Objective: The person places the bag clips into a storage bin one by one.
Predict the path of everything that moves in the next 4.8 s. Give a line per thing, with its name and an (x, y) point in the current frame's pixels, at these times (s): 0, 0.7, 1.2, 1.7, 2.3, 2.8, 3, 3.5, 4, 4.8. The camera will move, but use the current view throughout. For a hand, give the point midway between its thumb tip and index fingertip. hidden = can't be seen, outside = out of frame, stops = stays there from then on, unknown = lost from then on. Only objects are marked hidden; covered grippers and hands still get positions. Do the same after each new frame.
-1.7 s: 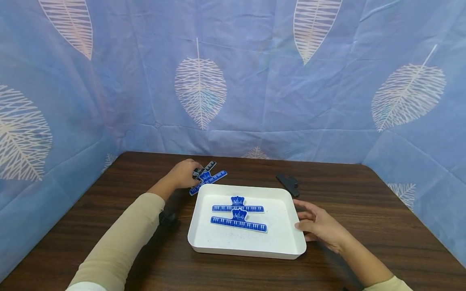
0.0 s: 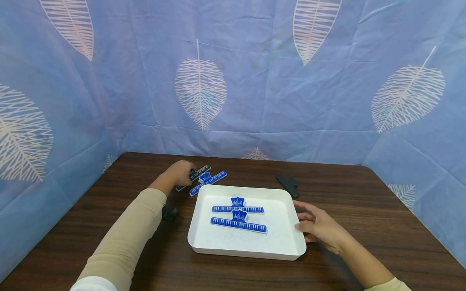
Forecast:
black piano-key bag clip: (194, 175) (192, 177) (189, 178) (187, 178) (183, 178) (182, 176) (184, 176) (191, 177) (200, 180) (217, 184)
left hand: (199, 176) (196, 179) (194, 180) (192, 179) (188, 179) (187, 177) (189, 177) (196, 178) (206, 182) (221, 186)

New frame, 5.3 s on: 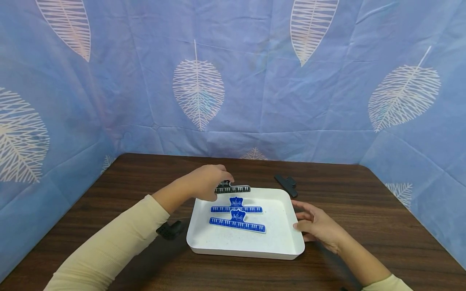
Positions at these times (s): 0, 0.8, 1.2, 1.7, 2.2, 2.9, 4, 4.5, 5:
black piano-key bag clip: (225, 188) (242, 201) (250, 207) (258, 214) (265, 220) (264, 229) stops
left hand: (230, 190) (248, 203) (254, 209) (263, 215) (269, 221) (269, 215) (256, 205) (249, 201) (236, 193)

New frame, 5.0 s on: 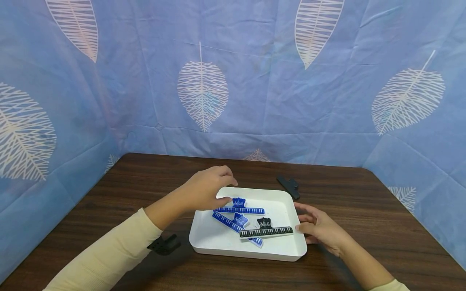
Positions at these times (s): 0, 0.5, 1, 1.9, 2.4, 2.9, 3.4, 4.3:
blue piano-key bag clip: (210, 180) (210, 180) (210, 180) (210, 180) (210, 181) (210, 181) (202, 182) (200, 182)
left hand: (239, 194) (227, 186) (215, 179) (209, 181) (212, 182) (215, 183) (206, 183) (205, 183)

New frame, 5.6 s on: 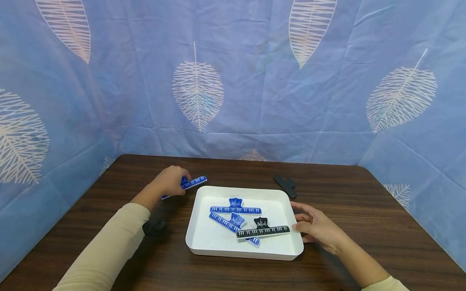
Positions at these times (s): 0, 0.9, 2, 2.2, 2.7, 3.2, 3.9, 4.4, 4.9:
blue piano-key bag clip: (186, 184) (189, 182) (209, 185) (213, 186) (222, 190) (230, 197) (232, 207) (229, 209) (226, 212)
left hand: (193, 186) (195, 183) (216, 187) (219, 189) (229, 193) (238, 200) (238, 211) stops

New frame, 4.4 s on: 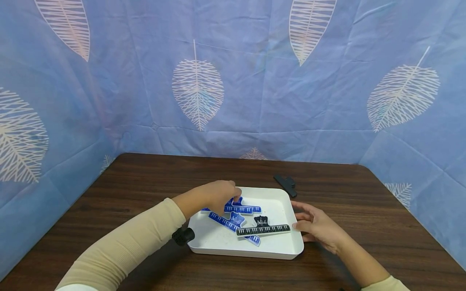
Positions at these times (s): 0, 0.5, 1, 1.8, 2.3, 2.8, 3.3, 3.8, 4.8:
left hand: (235, 210) (238, 209) (238, 205) (226, 195) (217, 193) (206, 195) (201, 197) (202, 200) (203, 202)
right hand: (297, 212) (297, 213) (297, 213) (296, 213) (296, 213) (296, 215) (298, 218) (302, 214) (305, 189)

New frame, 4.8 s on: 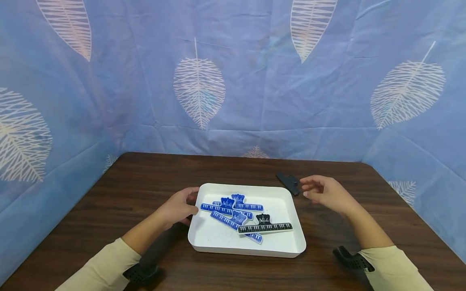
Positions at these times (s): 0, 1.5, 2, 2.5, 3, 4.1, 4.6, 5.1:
plain black bag clip: (289, 183) (288, 181) (288, 182) (289, 185) (289, 186) (304, 189) (302, 189) (295, 188)
right hand: (307, 188) (293, 180) (291, 181) (291, 185) (289, 187) (306, 188) (305, 188) (298, 188)

